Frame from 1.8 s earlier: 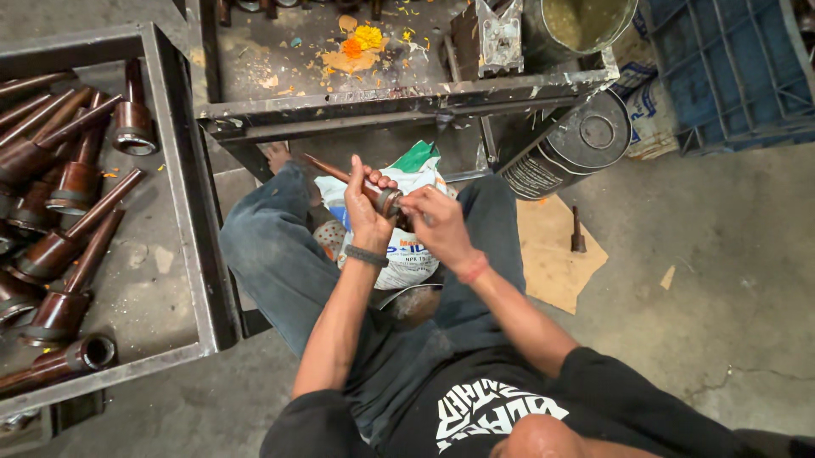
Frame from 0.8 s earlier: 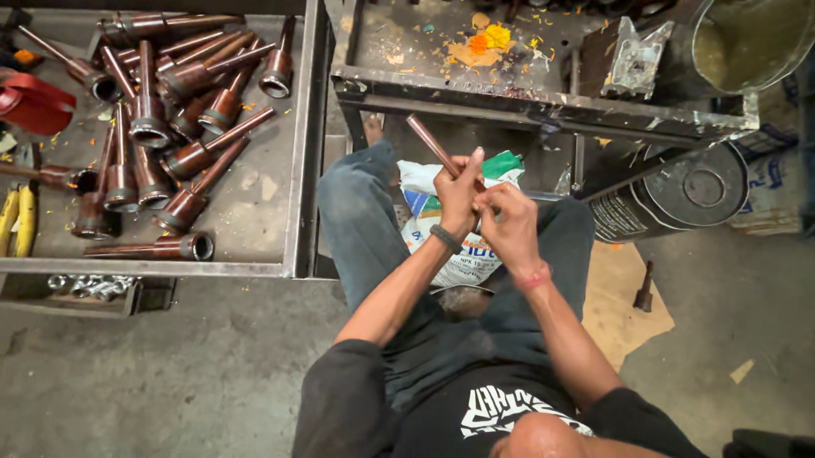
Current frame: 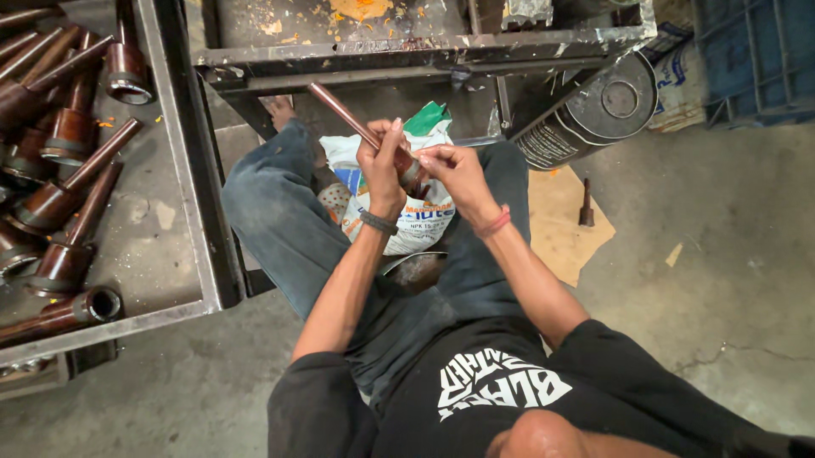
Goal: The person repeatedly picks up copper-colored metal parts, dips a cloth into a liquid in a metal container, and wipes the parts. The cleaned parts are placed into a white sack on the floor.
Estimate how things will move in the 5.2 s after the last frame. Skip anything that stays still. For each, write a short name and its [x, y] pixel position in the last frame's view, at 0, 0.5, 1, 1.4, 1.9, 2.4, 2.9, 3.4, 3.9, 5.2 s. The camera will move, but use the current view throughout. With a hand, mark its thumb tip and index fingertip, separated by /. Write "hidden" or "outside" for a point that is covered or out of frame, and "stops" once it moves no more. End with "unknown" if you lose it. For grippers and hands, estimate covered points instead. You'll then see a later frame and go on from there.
copper-colored stemmed metal part: [374, 141] [386, 145] [404, 135] [393, 139] [391, 140] [394, 146] [402, 145] [403, 166] [408, 182] hidden
small yellowish cloth wad: [415, 156] [419, 163] [419, 168] [418, 173] [418, 179] [425, 176] [457, 171] [464, 176] [460, 176] [443, 178]
left hand: [387, 123]/[392, 133] [410, 137]/[397, 141] [415, 132]/[428, 134] [415, 149]/[410, 145] [409, 141]/[413, 143] [419, 165]/[409, 158] [429, 152]/[419, 152] [422, 155]/[415, 162] [427, 186]/[418, 187] [82, 267]/[16, 249]
right hand: [422, 162]/[416, 156] [422, 164]/[419, 162] [433, 172]/[430, 164] [421, 180]/[421, 175] [428, 176]/[426, 173] [430, 176]/[429, 176] [455, 172]/[451, 171] [463, 171]/[460, 172] [461, 172]/[458, 173] [447, 173]/[443, 169]

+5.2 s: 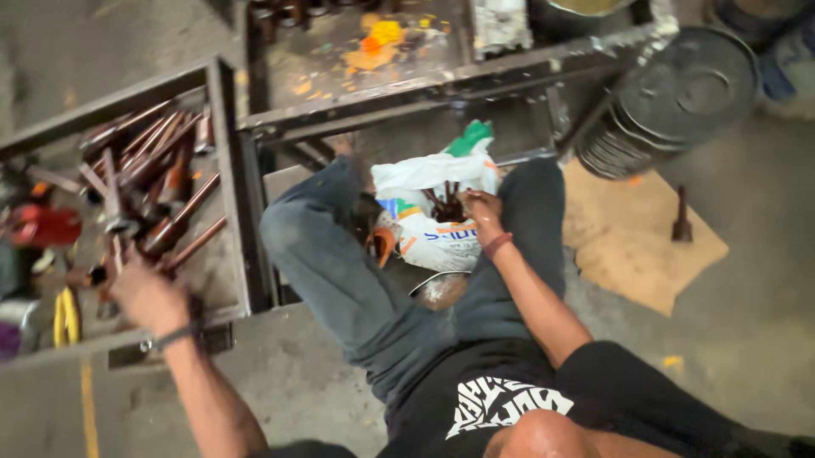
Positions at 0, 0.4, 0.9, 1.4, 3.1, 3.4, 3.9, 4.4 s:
copper-colored stemmed metal part: [166, 270] [148, 256] [410, 176] [398, 181] [414, 188] [407, 185] [389, 189] [373, 182]
small yellowish cloth wad: [466, 200] [455, 202] [472, 202] hidden hidden hidden [406, 213] [406, 211]
left hand: [170, 279]/[131, 267] [222, 242]/[165, 235] [432, 190]/[425, 183] [420, 193]/[413, 189] [433, 201]/[429, 197] [426, 192]/[419, 193] [390, 175]/[399, 181] [384, 172]/[390, 173]
right hand: [470, 195]/[466, 192] [459, 207]/[453, 195] [471, 196]/[470, 189] outside outside outside [409, 214]/[404, 205] [404, 213]/[399, 209]

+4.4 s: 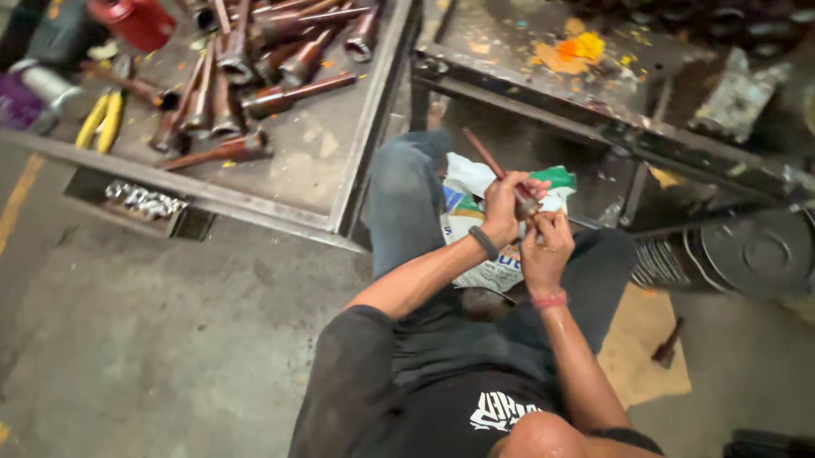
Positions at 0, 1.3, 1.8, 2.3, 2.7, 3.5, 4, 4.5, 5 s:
copper-colored stemmed metal part: [504, 178] [527, 172] [513, 178] [510, 173] [509, 175] [523, 181] [527, 182] [545, 187] [548, 184]
small yellowish cloth wad: [536, 224] [529, 227] [555, 219] [533, 225] [545, 203] [556, 211] [562, 207] [565, 226] [570, 222]
left hand: [523, 175]/[528, 179] [537, 168]/[540, 173] [526, 154]/[527, 167] [528, 158]/[523, 174] [542, 167]/[533, 175] [552, 176]/[543, 183] [552, 195]/[545, 180] [568, 203]/[555, 184] [552, 179]/[553, 186]
right hand: [531, 225]/[531, 219] [533, 232]/[531, 227] [556, 224]/[553, 216] [539, 226]/[532, 224] [550, 208]/[552, 205] [564, 208]/[564, 204] [572, 206]/[569, 202] [562, 223]/[561, 218] [575, 218]/[575, 211]

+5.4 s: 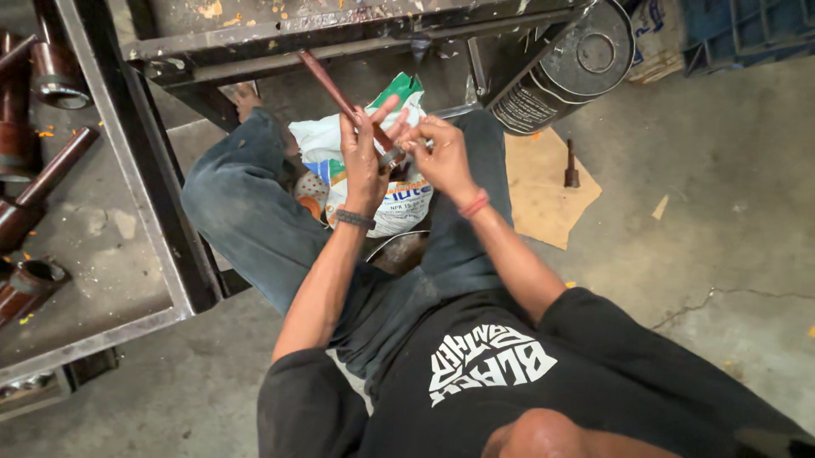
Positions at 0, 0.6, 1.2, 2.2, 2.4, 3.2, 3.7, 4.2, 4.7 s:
copper-colored stemmed metal part: [359, 121] [365, 121] [392, 138] [387, 142] hidden hidden hidden hidden hidden
copper-colored stemmed metal part: hidden hidden hidden outside outside outside outside [381, 100] [397, 102]
small yellowish cloth wad: [405, 146] [408, 155] hidden hidden hidden hidden hidden [434, 132] hidden
left hand: [361, 115]/[367, 113] [381, 113]/[377, 122] [406, 130]/[403, 122] [399, 134]/[391, 131] [385, 117]/[370, 107] outside [5, 220]/outside [415, 106]/[413, 102] [422, 115]/[418, 114]
right hand: [406, 141]/[402, 137] [405, 157]/[403, 152] [442, 148]/[437, 140] [430, 142]/[426, 137] [428, 143]/[423, 141] [416, 155]/[412, 149] [410, 161]/[406, 154] [440, 142]/[439, 138] outside

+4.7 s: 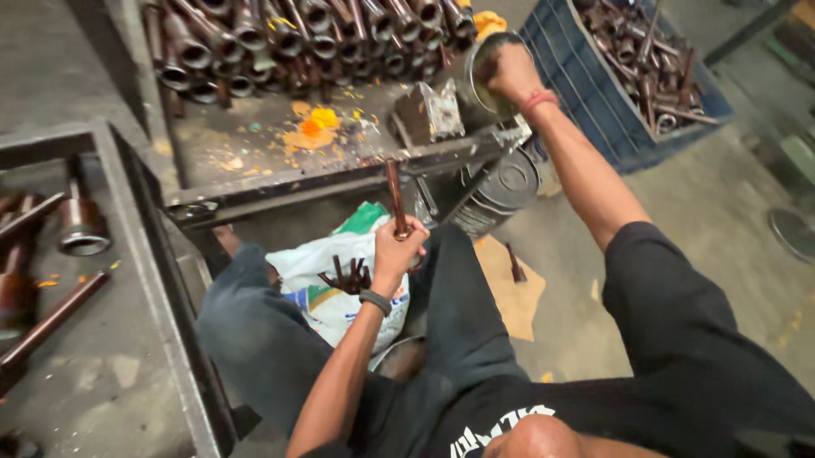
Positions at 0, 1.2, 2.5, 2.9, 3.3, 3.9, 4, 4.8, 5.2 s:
copper-colored stemmed metal part: [401, 224] [402, 227] [378, 248] [372, 247] [378, 237] [372, 241] [370, 241] [382, 230] [383, 232]
small yellowish cloth wad: hidden hidden [430, 262] [411, 267] [419, 249] [416, 261] [413, 271] [426, 254] [419, 265]
left hand: [426, 230]/[422, 230] [424, 234]/[422, 233] [383, 232]/[392, 239] [383, 231]/[388, 232] [387, 225]/[392, 227] [386, 218]/[388, 233] [384, 220]/[386, 235] [385, 218]/[401, 227] [383, 217]/[400, 223]
right hand: [490, 79]/[486, 70] [531, 44]/[527, 40] [431, 260]/[430, 256] [415, 268]/[413, 264] [423, 259]/[419, 250] [416, 261]/[416, 259] [409, 269]/[408, 270] [431, 257]/[428, 256] [424, 270]/[423, 271]

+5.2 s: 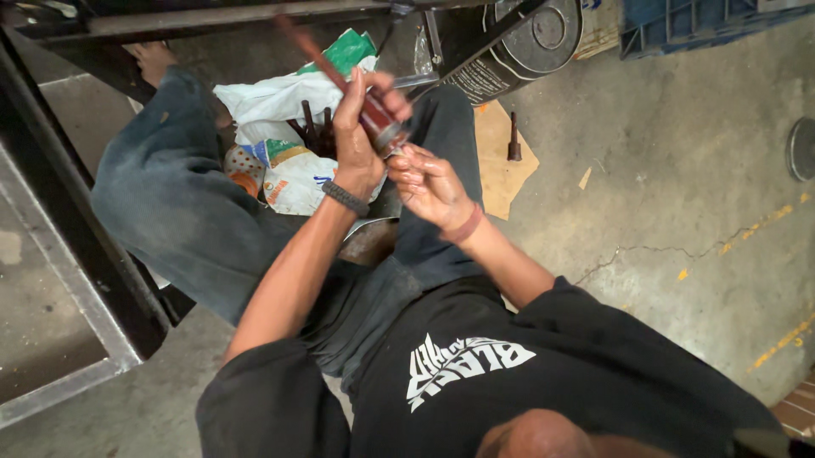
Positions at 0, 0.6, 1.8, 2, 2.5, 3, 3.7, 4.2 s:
copper-colored stemmed metal part: [353, 94] [351, 98] [343, 100] [339, 106] [338, 105] [337, 108] [369, 88] [365, 102]
small yellowish cloth wad: [396, 151] [399, 150] [417, 124] [389, 132] [390, 135] [387, 131] [402, 122] [397, 142]
left hand: [351, 73]/[377, 87] [362, 71]/[380, 93] [376, 74]/[360, 101] [375, 82]/[358, 107] [373, 82]/[358, 108] [366, 82]/[355, 109] [399, 94]/[373, 81] [397, 96]/[379, 101]
right hand: [401, 158]/[400, 160] [410, 155]/[409, 155] [424, 135]/[422, 133] [404, 130]/[401, 125] [404, 126]/[396, 117] [393, 125]/[389, 118] [414, 124]/[406, 117] [412, 141]/[402, 133]

